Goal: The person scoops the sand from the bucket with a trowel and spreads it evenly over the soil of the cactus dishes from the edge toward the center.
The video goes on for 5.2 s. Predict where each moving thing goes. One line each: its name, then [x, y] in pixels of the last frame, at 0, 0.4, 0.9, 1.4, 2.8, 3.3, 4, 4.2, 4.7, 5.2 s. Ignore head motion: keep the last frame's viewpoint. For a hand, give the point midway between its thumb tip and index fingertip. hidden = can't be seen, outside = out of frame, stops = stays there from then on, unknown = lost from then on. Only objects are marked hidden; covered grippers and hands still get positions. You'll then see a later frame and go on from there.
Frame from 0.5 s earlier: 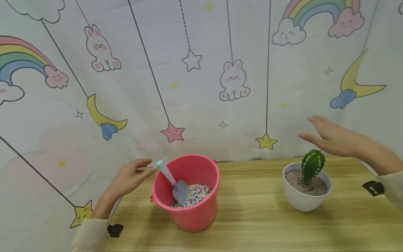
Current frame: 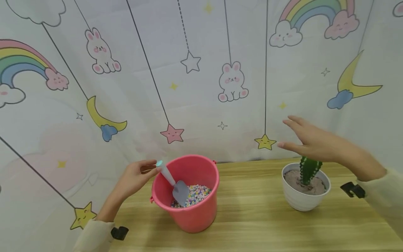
light blue toy trowel: [176, 185] [176, 185] [176, 186] [177, 186] [178, 186] [178, 183] [182, 171] [188, 170] [193, 172] [192, 177]
left hand: [157, 164] [160, 162] [163, 162] [163, 163] [167, 164] [167, 162] [176, 148] [183, 149] [194, 152] [191, 157]
right hand: [275, 132] [256, 140] [233, 151] [220, 160] [203, 174] [201, 176] unknown

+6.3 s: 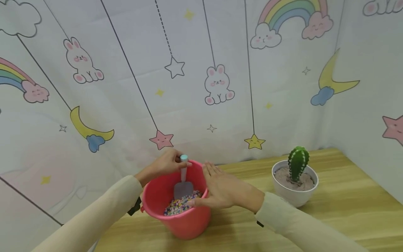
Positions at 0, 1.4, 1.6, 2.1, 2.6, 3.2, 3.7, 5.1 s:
light blue toy trowel: [184, 183] [186, 190] [186, 191] [186, 194] [186, 195] [182, 193] stops
left hand: [187, 166] [191, 171] [190, 171] [188, 173] [186, 173] [179, 171] [173, 169] [167, 167]

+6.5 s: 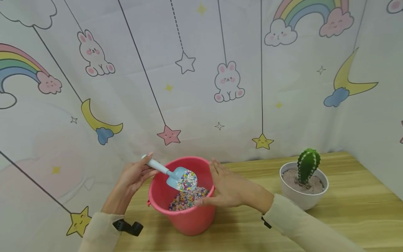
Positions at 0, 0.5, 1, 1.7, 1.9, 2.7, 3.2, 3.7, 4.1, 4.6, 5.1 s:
light blue toy trowel: [173, 175] [168, 175] [165, 176] [169, 175] [169, 175] [169, 176] [168, 176] [170, 174] [174, 171] [183, 167] [192, 166]
left hand: [150, 155] [145, 156] [141, 158] [144, 157] [144, 158] [144, 158] [142, 159] [144, 157] [147, 154] [155, 150] [165, 149]

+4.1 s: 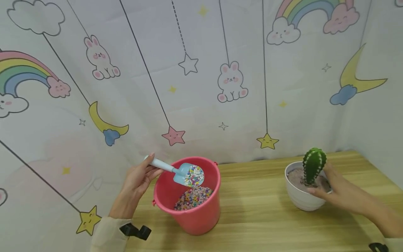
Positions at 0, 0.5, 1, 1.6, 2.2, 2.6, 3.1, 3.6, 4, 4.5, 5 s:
light blue toy trowel: [178, 172] [187, 167] [196, 167] [210, 166] [221, 166] [231, 166] [244, 162] [256, 158] [264, 156] [274, 160] [277, 165]
left hand: [152, 154] [159, 150] [169, 150] [181, 149] [191, 147] [200, 146] [213, 142] [225, 139] [233, 138] [242, 141] [246, 146]
right hand: [306, 171] [307, 173] [308, 172] [307, 172] [307, 174] [312, 175] stops

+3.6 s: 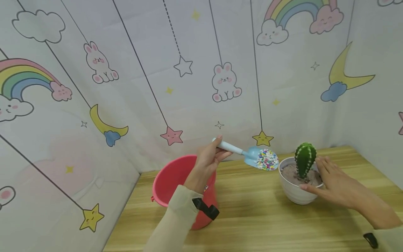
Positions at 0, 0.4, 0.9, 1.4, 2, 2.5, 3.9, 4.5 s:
light blue toy trowel: [249, 155] [257, 153] [267, 156] [270, 161] [270, 164] [270, 163] [271, 161] [270, 159]
left hand: [219, 137] [227, 136] [236, 139] [241, 144] [241, 145] [243, 145] [248, 142] [248, 140]

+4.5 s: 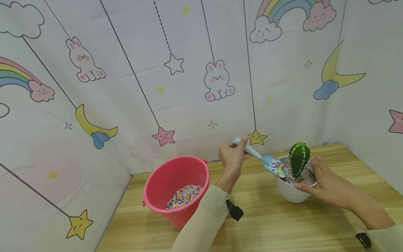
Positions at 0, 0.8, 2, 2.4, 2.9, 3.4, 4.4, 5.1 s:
light blue toy trowel: [264, 159] [263, 156] [266, 154] [265, 152] [254, 149] [225, 146] [184, 155] [175, 167]
left hand: [242, 140] [244, 136] [254, 132] [251, 130] [238, 125] [207, 119] [168, 127] [165, 141]

